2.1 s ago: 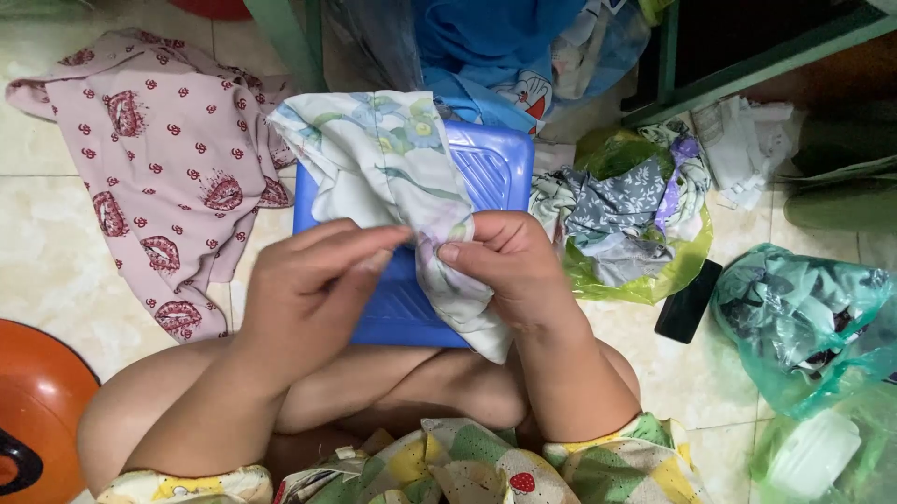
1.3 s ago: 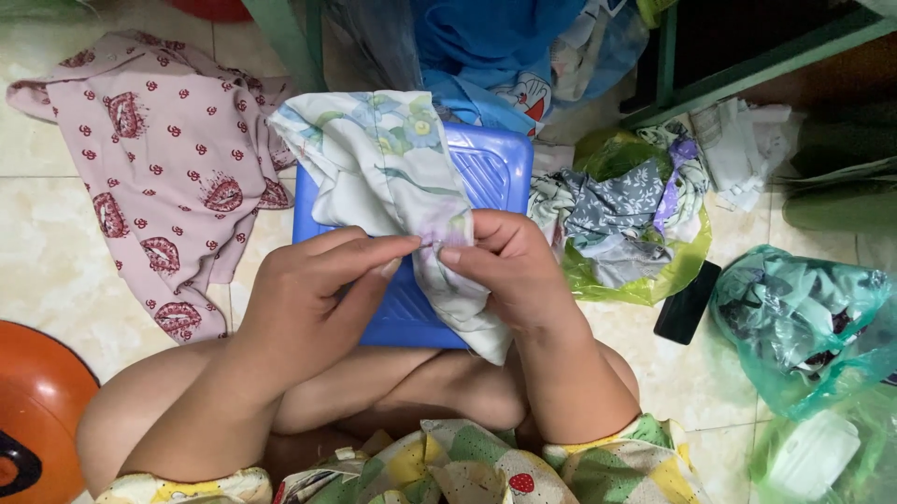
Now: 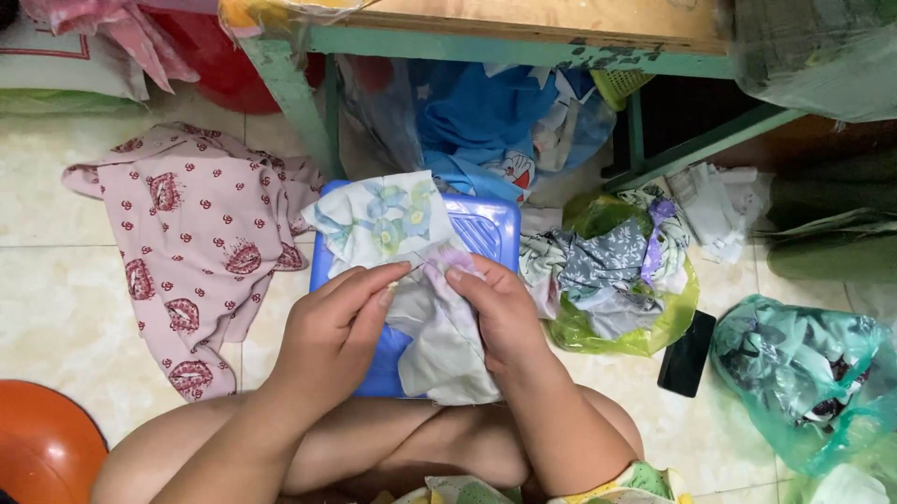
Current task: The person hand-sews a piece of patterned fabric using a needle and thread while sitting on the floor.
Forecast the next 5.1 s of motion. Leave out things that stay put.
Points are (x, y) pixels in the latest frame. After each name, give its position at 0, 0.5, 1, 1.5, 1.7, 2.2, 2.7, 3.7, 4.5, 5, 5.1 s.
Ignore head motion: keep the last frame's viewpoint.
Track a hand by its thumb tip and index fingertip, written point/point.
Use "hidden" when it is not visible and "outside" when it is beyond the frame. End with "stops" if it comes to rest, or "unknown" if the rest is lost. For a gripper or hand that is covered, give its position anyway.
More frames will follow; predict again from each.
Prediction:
white floral fabric: (418, 269) (420, 264) (413, 257) (416, 257) (414, 258) (413, 256) (411, 255) (397, 249) (396, 256) stops
cream-handled seam ripper: (411, 270) (427, 275) hidden hidden hidden hidden (423, 284) (521, 380) (538, 394) (558, 450) (547, 409)
left hand: (387, 298)/(406, 271) (396, 299)/(424, 274) (397, 302)/(427, 272) (362, 287)/(381, 258) (395, 306)/(425, 278) (395, 298)/(417, 275) (394, 304)/(425, 280) (505, 382)/(511, 356) (518, 409)/(530, 376) (542, 453)/(549, 438) (521, 417)/(540, 387)
right hand: (456, 280)/(439, 260) (468, 274)/(460, 274) (460, 278)/(456, 283) (457, 281)/(452, 282) (459, 284)/(453, 286) (452, 290)/(447, 292) (457, 286)/(453, 287) (423, 274)/(417, 281) (420, 266)/(413, 274) (415, 281)/(414, 290) (416, 285)/(414, 292)

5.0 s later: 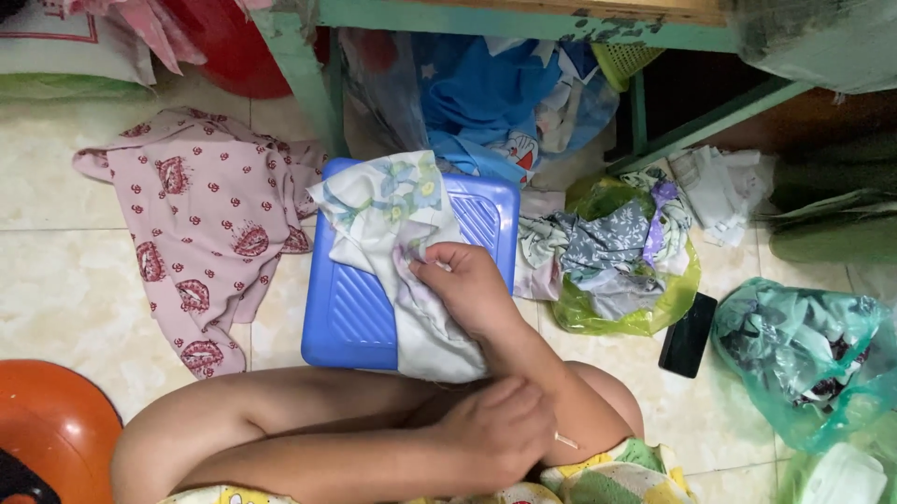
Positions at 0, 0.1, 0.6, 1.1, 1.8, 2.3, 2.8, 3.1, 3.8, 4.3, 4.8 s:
white floral fabric: (401, 245) (399, 245) (418, 251) (417, 235) stops
cream-handled seam ripper: (561, 438) (549, 397) (490, 334) (426, 267) (428, 268) (430, 269) (347, 213) (426, 270) (429, 271) (431, 272) (429, 278)
left hand: (544, 441)/(551, 426) (524, 405)/(543, 375) (437, 339)/(470, 302) (399, 303)/(420, 263) (364, 265)/(375, 231) (395, 300)/(426, 269) (340, 241)/(343, 208) (392, 300)/(422, 271) (374, 282)/(391, 251) (398, 301)/(428, 274) (395, 310)/(423, 279)
right hand: (417, 268)/(416, 277) (418, 273)/(416, 279) (461, 260)/(449, 248) (465, 268)/(454, 253) (465, 273)/(453, 258) (466, 274)/(455, 258) (460, 282)/(450, 268) (467, 280)/(453, 263) (464, 281)/(452, 266) (458, 282)/(446, 273) (467, 281)/(454, 265)

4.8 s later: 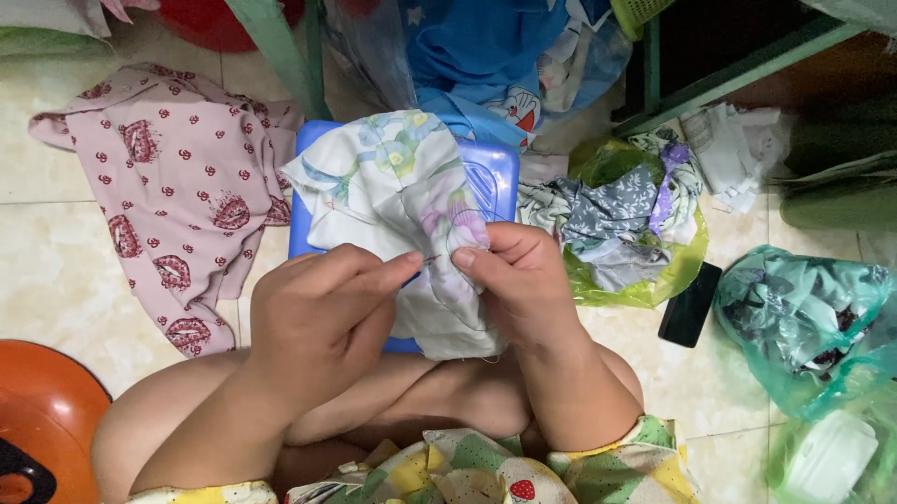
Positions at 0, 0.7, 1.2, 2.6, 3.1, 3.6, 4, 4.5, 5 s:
cream-handled seam ripper: (425, 260) (425, 258) (425, 256) hidden (425, 248) (424, 253) (427, 250) (342, 226) (359, 241)
left hand: (387, 296)/(418, 262) (322, 224)/(325, 185) (385, 292)/(419, 259) (377, 276)/(402, 245) (391, 278)/(422, 250) (387, 284)/(420, 254) (392, 283)/(421, 252) (361, 239)/(373, 201) (390, 238)/(390, 238)
right hand: (467, 259)/(452, 240) (452, 273)/(446, 264) (463, 264)/(449, 254) (459, 257)/(446, 252) (453, 260)/(442, 259) (461, 259)/(448, 252) (451, 260)/(438, 256) (423, 275)/(416, 271) (430, 260)/(430, 249)

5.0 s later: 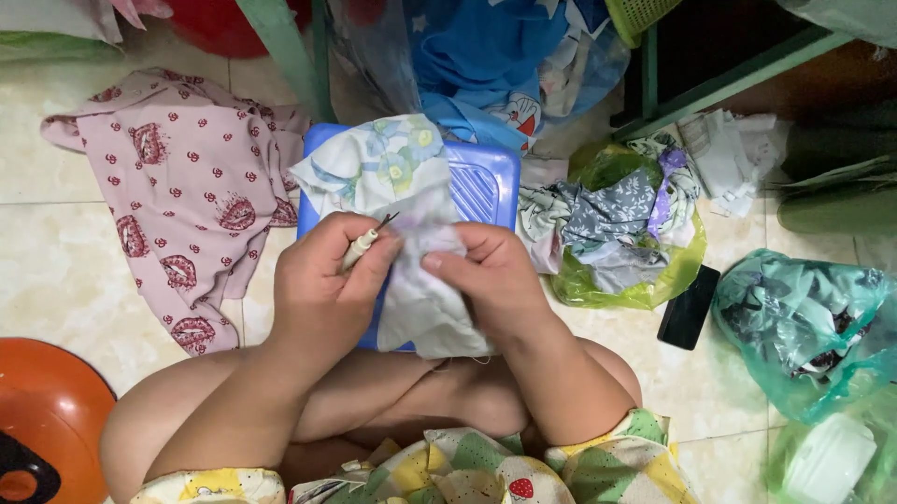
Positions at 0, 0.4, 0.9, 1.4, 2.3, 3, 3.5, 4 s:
cream-handled seam ripper: (362, 244) (427, 250) (428, 249) (429, 249) (424, 254) (319, 169) (424, 253) hidden
left hand: (392, 240)/(392, 240) (401, 279)/(421, 246) (355, 243)/(366, 205) (399, 277)/(421, 246) (396, 283)/(418, 252) (314, 196)/(313, 166) (392, 280)/(416, 249) (345, 240)/(356, 210)
right hand: (431, 262)/(431, 252) (466, 254)/(455, 241) (455, 265)/(443, 253) (470, 255)/(458, 238) (468, 257)/(453, 244) (456, 269)/(446, 258) (463, 260)/(449, 245) (463, 263)/(450, 246)

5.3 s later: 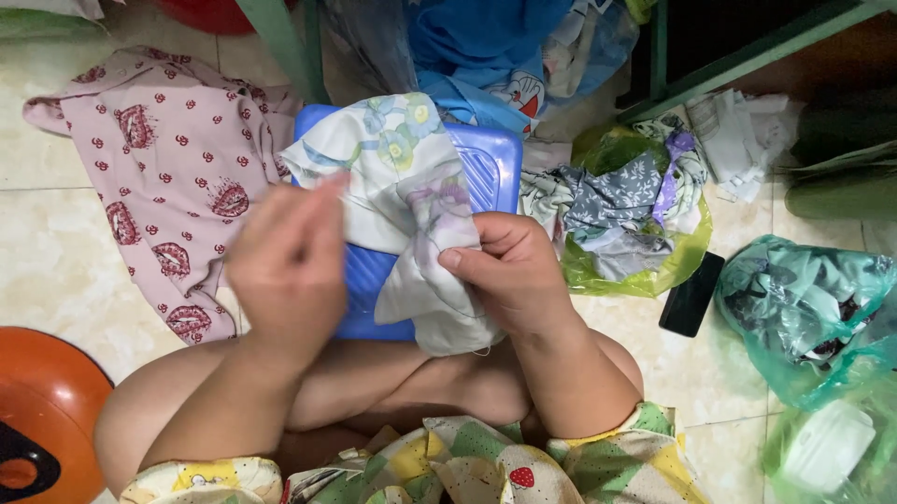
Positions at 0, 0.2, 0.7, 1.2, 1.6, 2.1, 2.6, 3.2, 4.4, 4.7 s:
left hand: (334, 203)/(344, 178) (340, 227)/(353, 192) (390, 270)/(417, 239) (393, 272)/(418, 243) (396, 265)/(419, 235) (366, 243)/(383, 211) (393, 268)/(418, 239) (306, 191)/(312, 156) (298, 183)/(305, 147) (389, 266)/(413, 233)
right hand: (451, 261)/(444, 244) (463, 254)/(452, 233) (464, 250)/(451, 232) (466, 250)/(453, 232) (462, 247)/(449, 232) (462, 249)/(452, 230) (465, 246)/(452, 233) (460, 259)/(447, 238) (467, 250)/(450, 236) (469, 245)/(450, 232)

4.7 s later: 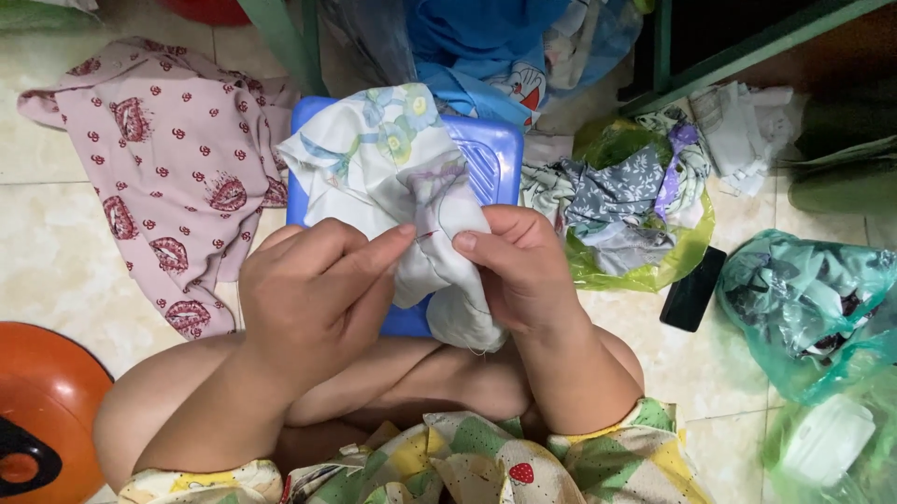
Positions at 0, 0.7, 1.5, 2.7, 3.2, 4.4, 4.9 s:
cream-handled seam ripper: (419, 235) (422, 235) (294, 142) (425, 231) (285, 160) (419, 238) (425, 235)
left hand: (388, 265)/(411, 231) (389, 262)/(415, 230) (297, 152)/(299, 124) (398, 263)/(418, 225) (282, 187)/(278, 146) (385, 259)/(414, 234) (396, 256)/(419, 229)
right hand: (468, 243)/(449, 230) (467, 242)/(448, 229) (444, 192)/(438, 181) (465, 237)/(449, 224) stops

